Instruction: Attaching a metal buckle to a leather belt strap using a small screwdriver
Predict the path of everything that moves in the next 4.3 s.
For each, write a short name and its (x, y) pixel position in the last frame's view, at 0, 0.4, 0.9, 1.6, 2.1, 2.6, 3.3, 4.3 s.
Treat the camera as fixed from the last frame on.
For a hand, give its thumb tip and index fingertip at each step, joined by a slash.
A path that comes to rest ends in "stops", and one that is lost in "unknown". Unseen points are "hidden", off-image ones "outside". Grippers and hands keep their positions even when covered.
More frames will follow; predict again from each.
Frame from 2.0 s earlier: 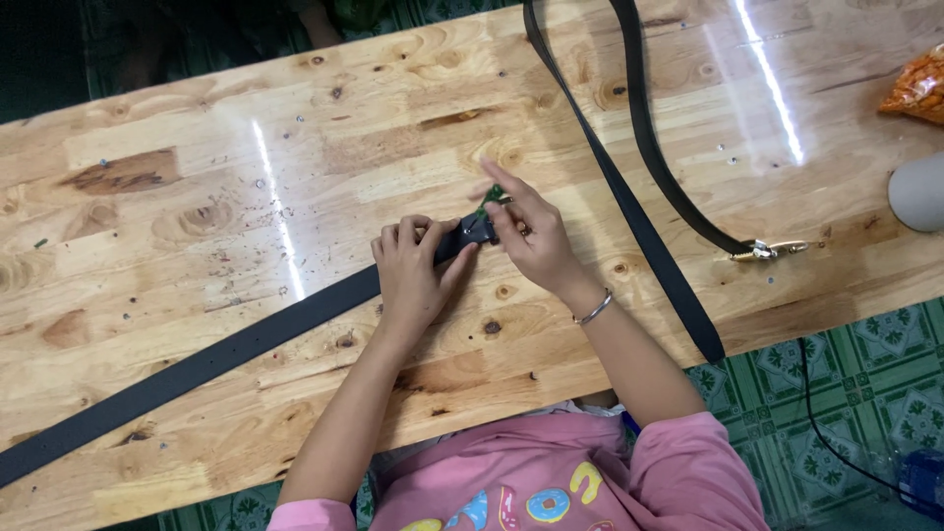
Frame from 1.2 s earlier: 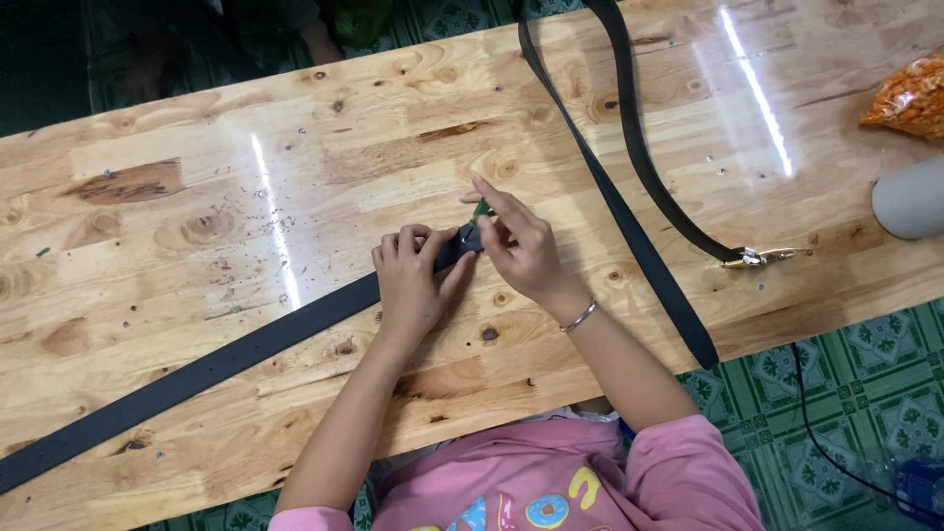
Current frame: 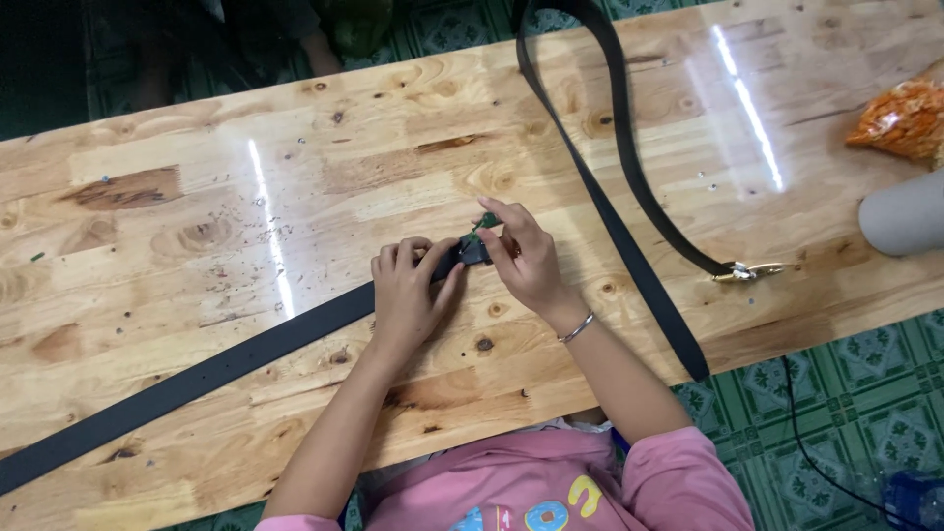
left hand: (461, 269)/(453, 243) (465, 274)/(454, 243) (476, 274)/(459, 237) (485, 275)/(470, 243) (473, 287)/(452, 248) (467, 278)/(453, 246) stops

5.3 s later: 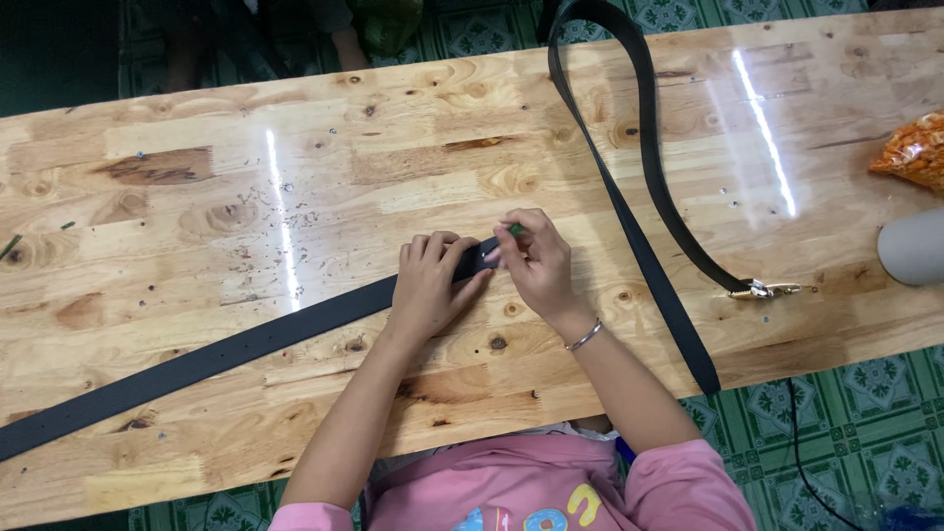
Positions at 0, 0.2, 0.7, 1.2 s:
left hand: (485, 275)/(474, 245) (485, 275)/(475, 245) (485, 275)/(474, 245) (473, 263)/(457, 229)
right hand: (503, 232)/(503, 218) (516, 228)/(502, 199) (511, 233)/(500, 203) (502, 238)/(487, 213)

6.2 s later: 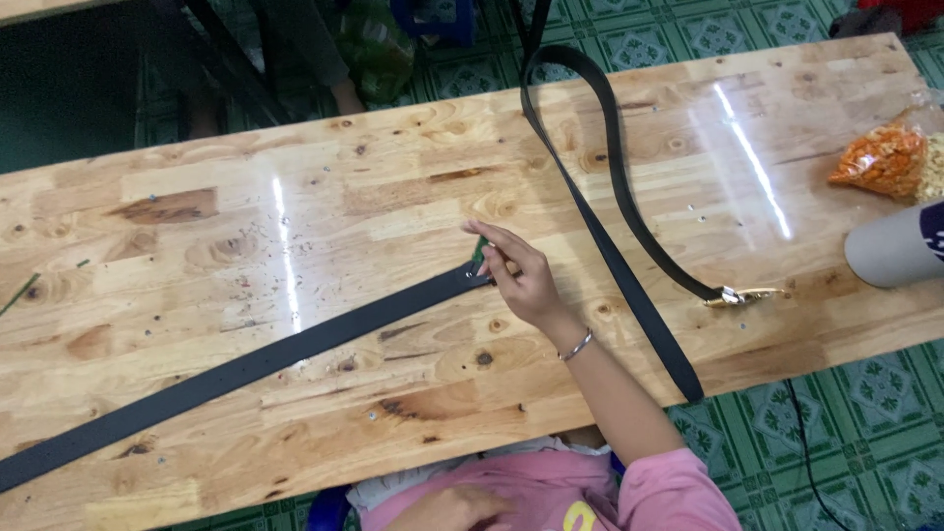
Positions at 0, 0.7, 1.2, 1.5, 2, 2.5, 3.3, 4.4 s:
left hand: (511, 527)/(509, 529) (485, 295)/(474, 261) (490, 290)/(480, 260) (491, 290)/(479, 262) (480, 291)/(469, 265) stops

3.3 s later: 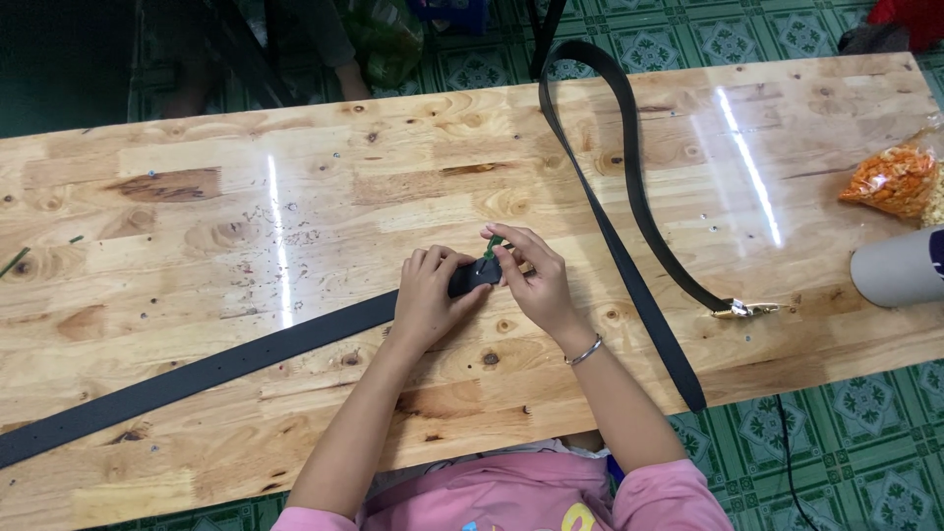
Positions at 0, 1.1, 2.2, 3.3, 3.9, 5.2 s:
small green screwdriver: (493, 245) (495, 246) (494, 250) (477, 266) (477, 264) (493, 248)
right hand: (496, 248)/(486, 227) (497, 248)/(491, 225) (499, 248)/(486, 230) (484, 264)/(465, 249) (490, 270)/(472, 250) (498, 241)/(496, 229)

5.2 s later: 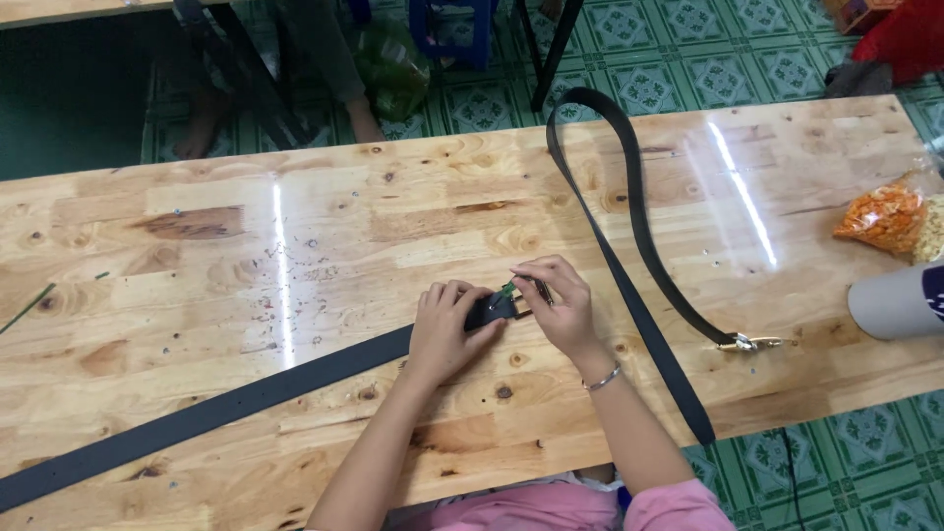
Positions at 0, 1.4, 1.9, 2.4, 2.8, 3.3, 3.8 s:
left hand: (501, 325)/(489, 296) (497, 325)/(488, 297) (496, 327)/(487, 296) (497, 326)/(483, 299) (500, 327)/(486, 300) (498, 326)/(486, 297) outside
right hand: (515, 281)/(513, 270) (491, 290)/(488, 270) (490, 296)/(486, 279) (492, 298)/(481, 281) (512, 286)/(510, 259) (504, 291)/(501, 271) (505, 291)/(500, 272)

